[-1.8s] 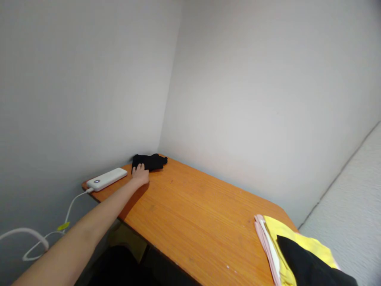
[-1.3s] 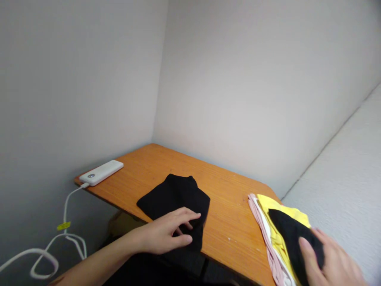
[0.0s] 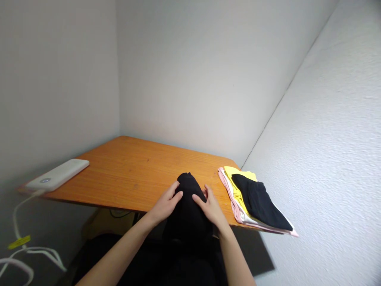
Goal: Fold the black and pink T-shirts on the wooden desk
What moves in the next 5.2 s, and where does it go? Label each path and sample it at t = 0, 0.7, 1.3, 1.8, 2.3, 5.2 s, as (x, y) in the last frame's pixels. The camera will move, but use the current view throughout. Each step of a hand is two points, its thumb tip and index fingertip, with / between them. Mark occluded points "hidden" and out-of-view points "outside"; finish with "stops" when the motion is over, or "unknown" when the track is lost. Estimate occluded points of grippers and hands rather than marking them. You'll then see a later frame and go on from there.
black T-shirt with white logo: (188, 208) (177, 213) (195, 237) (165, 240) (179, 195) (129, 181)
left hand: (183, 192)/(184, 185) (165, 213)/(169, 209) (132, 196)/(138, 191) (94, 200)/(100, 194) (154, 104)/(150, 99) (120, 195)/(117, 206)
right hand: (195, 197)/(198, 187) (184, 226)/(185, 211) (260, 195)/(251, 196) unknown

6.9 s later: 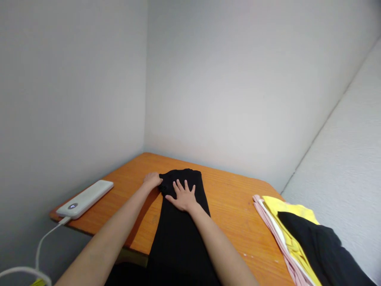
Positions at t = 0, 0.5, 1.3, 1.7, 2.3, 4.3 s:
black T-shirt with white logo: (179, 226) (183, 232) (191, 231) (191, 231) (191, 231) (257, 234)
right hand: (167, 194)/(174, 182) (171, 197)/(179, 188) (212, 252)/(206, 225) (200, 204)/(201, 193) (199, 207)/(202, 195) (288, 235)/(294, 229)

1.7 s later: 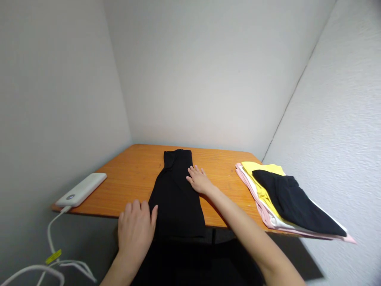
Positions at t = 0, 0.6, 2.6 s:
black T-shirt with white logo: (177, 197) (177, 197) (224, 186)
left hand: (157, 206)/(147, 211) (141, 221)/(136, 227) (214, 175)/(209, 171)
right hand: (187, 177)/(188, 169) (185, 180)/(189, 170) (246, 181)/(253, 178)

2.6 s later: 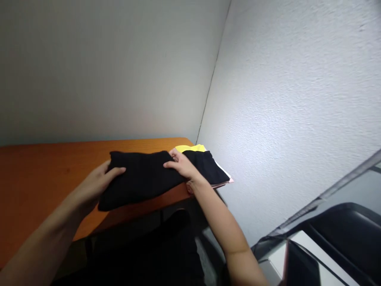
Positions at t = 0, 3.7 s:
left hand: (128, 168)/(128, 164) outside
right hand: (163, 166)/(171, 161) (181, 160)/(184, 158)

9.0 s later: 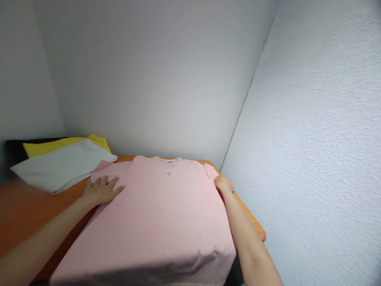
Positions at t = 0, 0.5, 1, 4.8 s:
pink T-shirt: (164, 218) (165, 217) (175, 218) (128, 230)
left hand: (123, 187)/(117, 178) (128, 186)/(120, 178) (168, 193)/(163, 182) unknown
right hand: (217, 177)/(223, 182) (226, 177)/(227, 179) (205, 186)/(213, 180) (107, 162)/(113, 153)

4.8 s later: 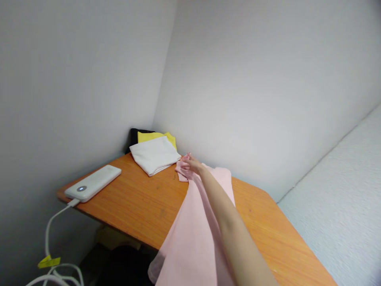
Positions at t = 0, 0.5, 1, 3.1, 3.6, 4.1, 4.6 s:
pink T-shirt: (193, 230) (201, 227) (210, 223) (213, 221) (211, 231) (232, 247) (233, 257)
right hand: (185, 161)/(188, 154) (215, 184)/(217, 178) (211, 177)/(210, 177) unknown

